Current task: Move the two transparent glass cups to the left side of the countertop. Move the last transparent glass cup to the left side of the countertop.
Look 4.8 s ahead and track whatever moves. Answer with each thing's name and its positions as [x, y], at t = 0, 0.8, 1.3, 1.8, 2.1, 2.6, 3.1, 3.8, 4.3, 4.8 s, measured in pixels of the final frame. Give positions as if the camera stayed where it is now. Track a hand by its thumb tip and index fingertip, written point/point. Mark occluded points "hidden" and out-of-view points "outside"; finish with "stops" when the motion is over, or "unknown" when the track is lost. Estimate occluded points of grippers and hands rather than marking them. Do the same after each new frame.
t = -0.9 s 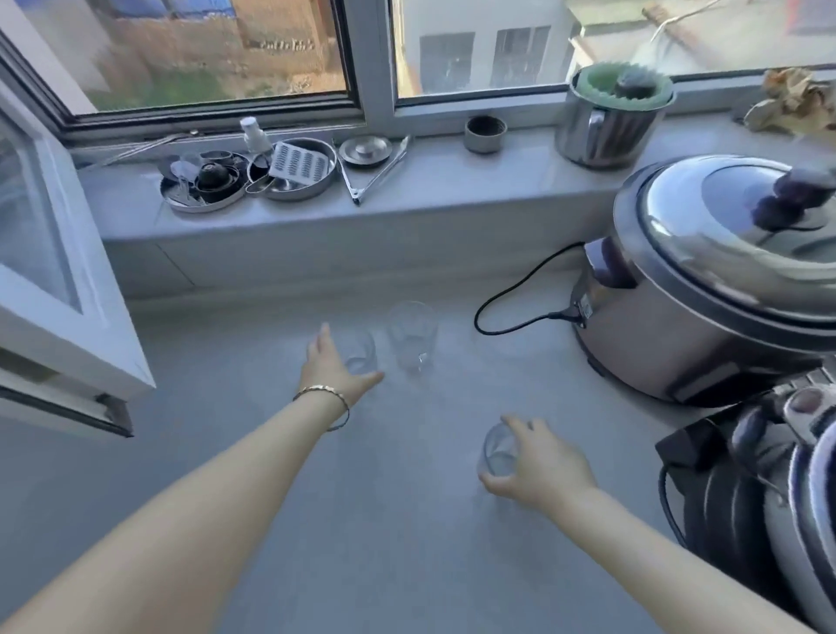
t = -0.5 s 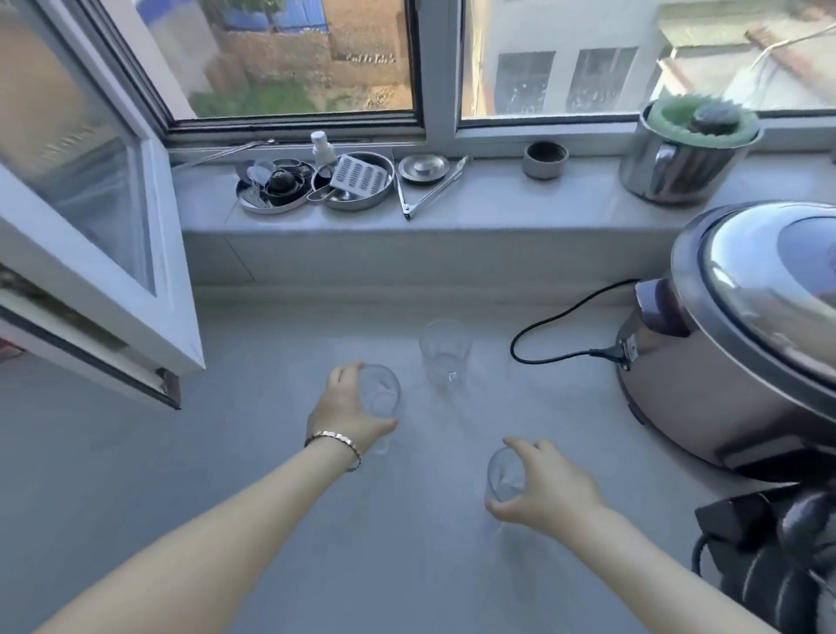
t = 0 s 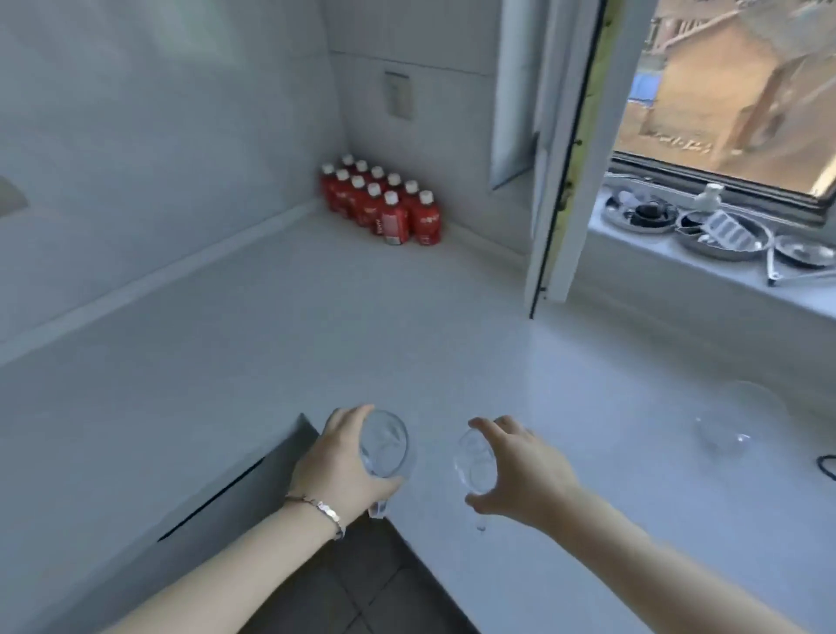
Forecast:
clear glass cup: [385, 448] outside outside outside outside hidden hidden hidden hidden hidden
clear glass cup: [475, 463] outside outside outside outside outside stops
left hand: [401, 473]/[368, 401] outside outside outside outside outside outside [310, 498]/[323, 492] [512, 404]/[511, 407] [607, 396]/[603, 399]
right hand: [454, 493]/[455, 411] outside outside outside outside outside outside outside [649, 544]/[677, 539] [721, 414]/[780, 384]

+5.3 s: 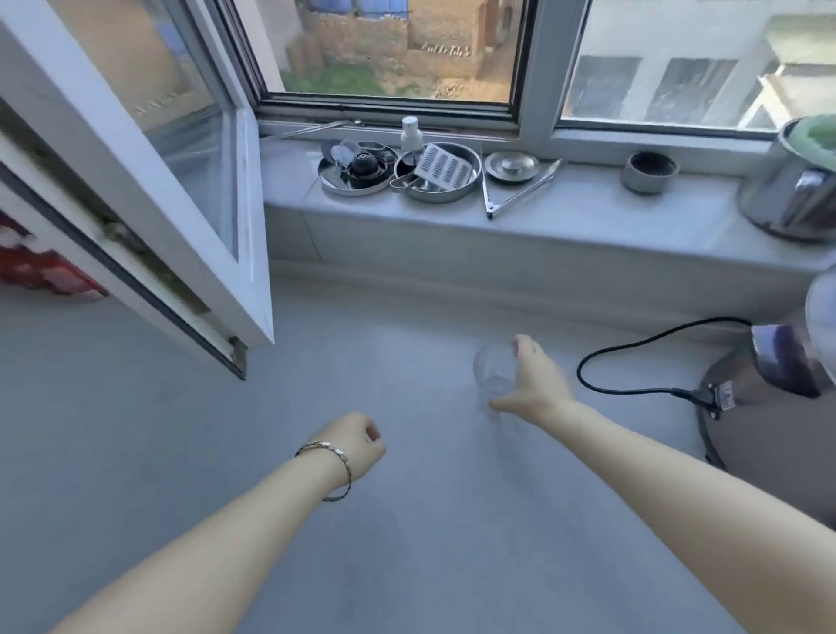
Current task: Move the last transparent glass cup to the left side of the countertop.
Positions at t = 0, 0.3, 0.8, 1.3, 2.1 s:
clear glass cup: [496, 375] [387, 464] outside hidden hidden
left hand: [375, 434]/[379, 440] [263, 517]/[267, 520] outside unknown
right hand: [494, 400]/[513, 345] [400, 502]/[383, 416] outside unknown

